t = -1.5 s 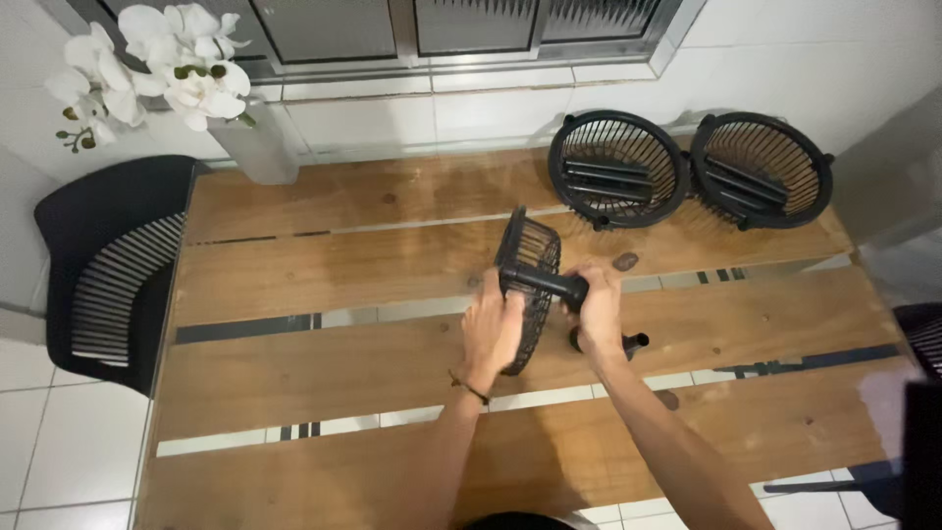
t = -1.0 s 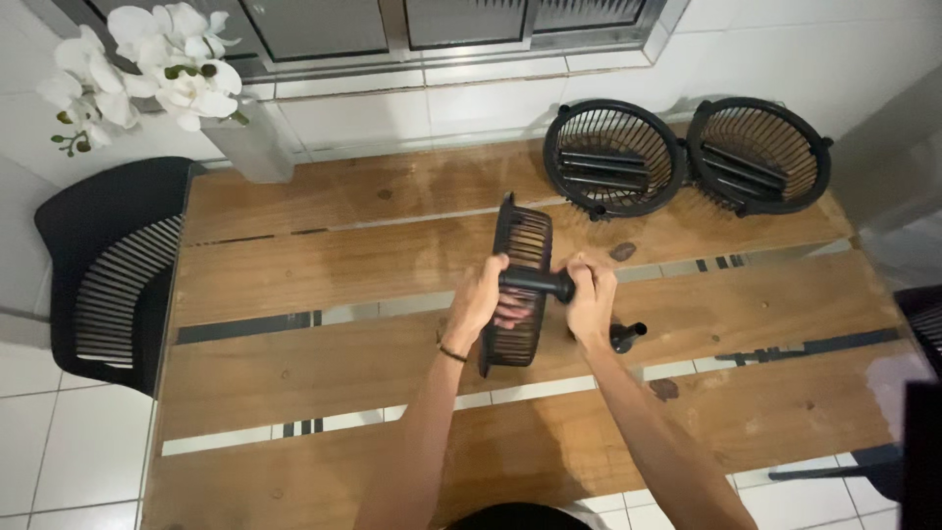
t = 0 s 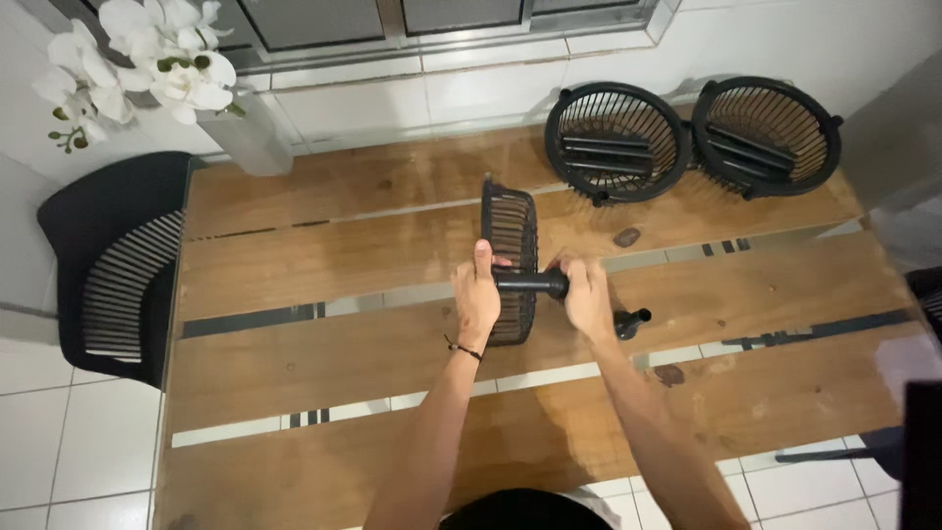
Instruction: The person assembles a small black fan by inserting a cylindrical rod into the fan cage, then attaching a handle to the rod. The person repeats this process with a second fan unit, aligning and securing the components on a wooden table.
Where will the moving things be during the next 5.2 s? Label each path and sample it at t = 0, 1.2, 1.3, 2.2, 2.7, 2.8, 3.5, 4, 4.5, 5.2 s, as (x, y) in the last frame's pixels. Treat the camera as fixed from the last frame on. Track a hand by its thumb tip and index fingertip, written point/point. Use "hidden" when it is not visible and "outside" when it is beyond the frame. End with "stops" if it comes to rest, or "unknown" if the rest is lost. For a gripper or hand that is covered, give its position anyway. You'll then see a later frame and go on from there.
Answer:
round black slotted plastic basket: (508, 264) (471, 274) (476, 276) (469, 217) (467, 168) (466, 163) stops
short black plastic leg with flared foot: (575, 315) (575, 315) (575, 315) (575, 315) (575, 315) (575, 315) (494, 253) (484, 233) stops
short black plastic leg with flared foot: (536, 283) (649, 307) (628, 329) (596, 335) (588, 321) (585, 313) (516, 248) (510, 242) stops
short black plastic leg with flared foot: (630, 322) (630, 322) (630, 322) (630, 322) (630, 322) (630, 322) (525, 234) (520, 218) stops
left hand: (480, 241)/(506, 267) (534, 312)/(515, 311) (538, 324)/(520, 318) (485, 287)/(486, 271) (478, 238)/(473, 215) (478, 235)/(470, 208) (495, 250)/(489, 239) (487, 269)/(473, 259) (493, 299)/(478, 257) (567, 286)/(557, 237)
right hand: (571, 261)/(554, 276) (629, 323)/(639, 308) (615, 339)/(635, 330) (597, 345)/(639, 311) (585, 333)/(619, 301) (579, 325)/(611, 294) (527, 259)/(533, 227) (520, 273)/(539, 234) (537, 311)/(519, 258) (637, 314)/(645, 254)

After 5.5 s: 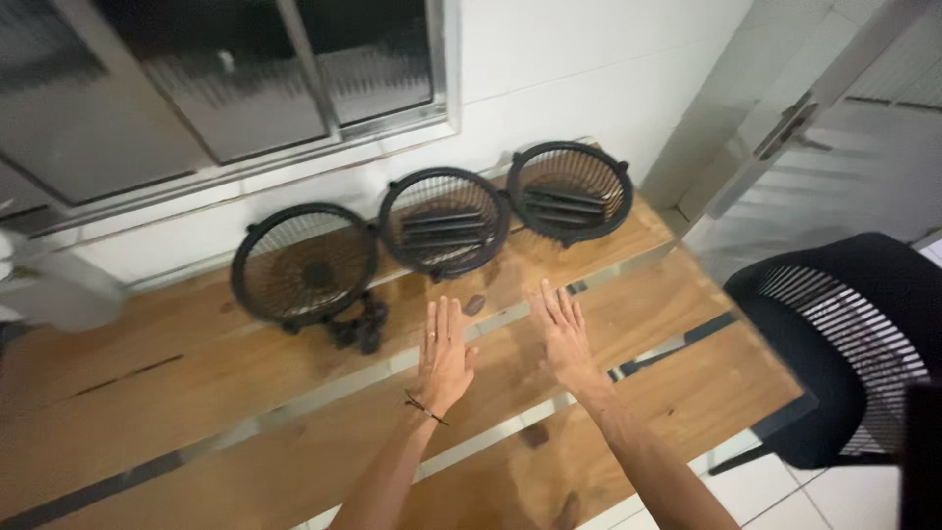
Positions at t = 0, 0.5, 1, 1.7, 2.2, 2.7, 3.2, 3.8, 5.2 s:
round black slotted plastic basket: (305, 265) (305, 265) (305, 265) (305, 265) (305, 265) (301, 269) (231, 330) (250, 436) (257, 448)
left hand: (473, 346)/(452, 299) (543, 315)/(526, 267) (487, 326)/(466, 285) (328, 395)/(298, 357) (289, 390)/(259, 350) (291, 353)/(285, 320) (285, 385)/(266, 369) (265, 455)/(265, 443) (217, 470)/(248, 448)
right hand: (546, 354)/(531, 293) (621, 316)/(614, 256) (560, 312)/(548, 260) (387, 391)/(351, 334) (326, 414)/(283, 365) (328, 408)/(315, 359) (356, 456)/(356, 395) (315, 494)/(323, 432) (325, 359)/(322, 341)

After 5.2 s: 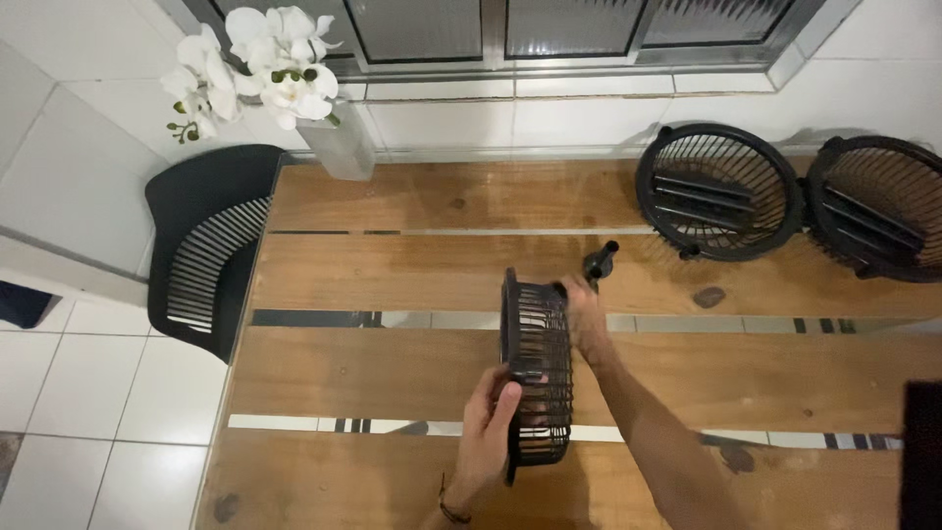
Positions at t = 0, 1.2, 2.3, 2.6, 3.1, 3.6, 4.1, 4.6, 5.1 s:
round black slotted plastic basket: (536, 374) (576, 404) (576, 407) (577, 404) (580, 407) (580, 411) (570, 423) (580, 422) (587, 416)
short black plastic leg with flared foot: hidden (676, 457) (679, 440) (679, 435) (643, 421) (644, 428) (641, 447) (646, 447) (635, 444)
left hand: (511, 383)/(525, 370) (567, 401)/(584, 395) (565, 401)/(583, 397) (562, 398)/(576, 382) (565, 399)/(583, 382) (564, 401)/(579, 383) (568, 378)/(595, 387) (606, 387)/(606, 383) (589, 394)/(604, 386)
right hand: (553, 297)/(555, 278) (658, 459)/(692, 408) (650, 450)/(610, 397) (653, 446)/(659, 399) (652, 439)/(639, 395) (637, 439)/(630, 404) (630, 462)/(620, 432) (687, 429)/(644, 434) (661, 421)/(678, 450)

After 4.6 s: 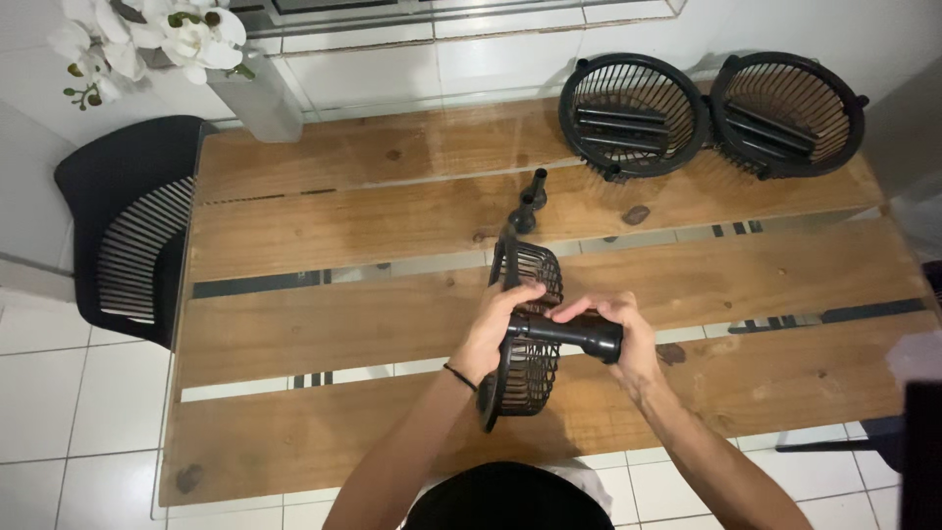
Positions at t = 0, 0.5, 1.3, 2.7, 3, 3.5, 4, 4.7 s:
round black slotted plastic basket: (523, 328) (530, 325) (525, 324) (536, 327) (522, 310) (509, 303) (504, 298) (512, 320)
short black plastic leg with flared foot: (575, 333) (567, 333) (566, 336) (563, 335) (567, 337) (557, 367) (528, 396) (520, 410)
left hand: (538, 286)/(540, 285) (527, 299)/(541, 292) (524, 304)/(537, 294) (526, 299)/(536, 300) (536, 303)/(542, 302) (503, 290)/(519, 287) (471, 246)/(504, 256) (514, 348)/(493, 287)
right hand: (607, 308)/(573, 321) (587, 308)/(602, 330) (589, 318)/(590, 326) (606, 315)/(582, 327) (606, 315)/(581, 327) (566, 374)/(560, 352) (536, 414)/(526, 391) (528, 308)/(533, 282)

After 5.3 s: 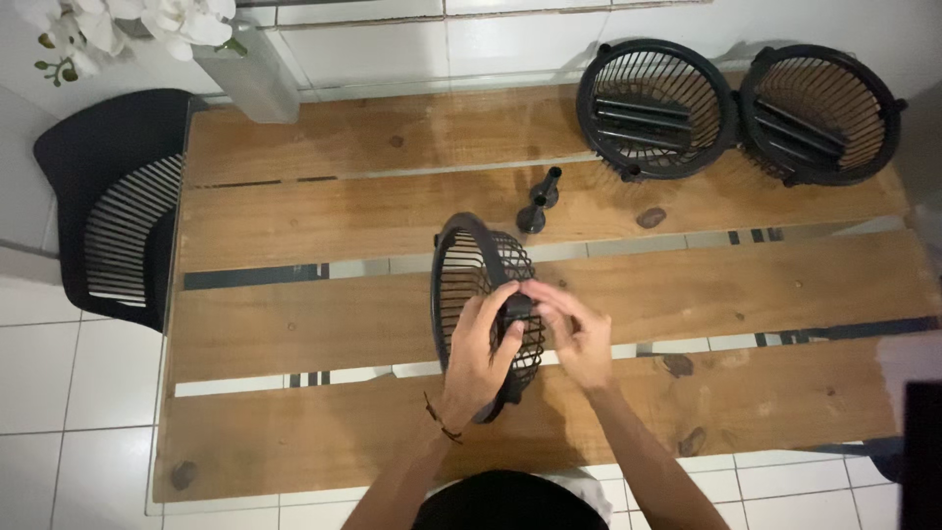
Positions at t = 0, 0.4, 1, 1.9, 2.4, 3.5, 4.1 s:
round black slotted plastic basket: (487, 312) (476, 292) (489, 287) (527, 303) (529, 303) (531, 309) (532, 317)
short black plastic leg with flared foot: (511, 393) hidden hidden (534, 391) (534, 393) (531, 403) (538, 408)
short black plastic leg with flared foot: (531, 216) (531, 220) (569, 265) (593, 365) (575, 366) (582, 343) (583, 339)
left hand: (518, 324)/(513, 286) (512, 301)/(509, 266) (512, 302)/(512, 268) (523, 330)/(520, 297) (522, 333)/(524, 299) (523, 339)/(527, 307) (536, 368)/(541, 306)
right hand: (544, 304)/(537, 282) (542, 232)/(546, 201) (592, 275)/(601, 256) (587, 361)/(595, 317) (600, 373)/(545, 321) (570, 348)/(566, 316) (564, 341)/(559, 323)

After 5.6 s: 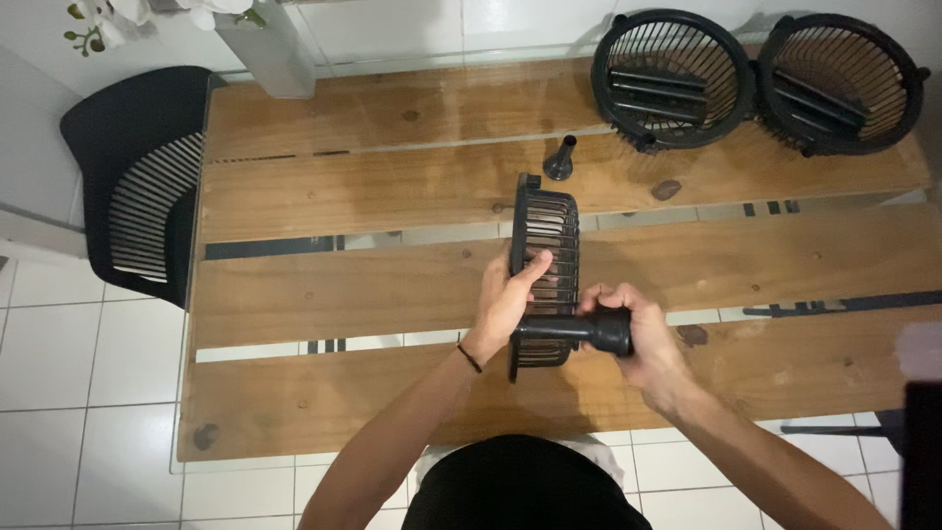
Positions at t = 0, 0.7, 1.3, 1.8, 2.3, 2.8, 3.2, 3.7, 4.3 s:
round black slotted plastic basket: (546, 275) (548, 258) (549, 279) (524, 253) (512, 251) (531, 262) (533, 237) (537, 259) (592, 252)
short black plastic leg with flared foot: hidden hidden hidden hidden (544, 210) hidden hidden hidden (633, 180)
short black plastic leg with flared foot: (586, 328) (582, 326) (571, 331) (554, 322) (532, 351) (537, 334) (542, 306) (532, 337) (576, 336)
short black plastic leg with flared foot: (561, 159) (561, 159) (561, 159) (561, 159) (561, 159) (561, 159) (555, 154) (629, 195) (680, 280)
left hand: (547, 252)/(548, 257) (550, 262)/(546, 255) (546, 270)/(544, 265) (524, 258)/(525, 259) (499, 183)/(477, 148) (539, 216)/(534, 197) (541, 205)/(539, 185) (556, 227)/(556, 205) (593, 266)/(611, 239)
right hand: (608, 297)/(593, 305) (619, 308)/(609, 314) (606, 333)/(601, 325) (570, 319)/(567, 303) (548, 374)/(548, 336) (578, 192)/(582, 185) (556, 169)/(564, 150) (631, 198)/(623, 191) (642, 300)/(653, 273)

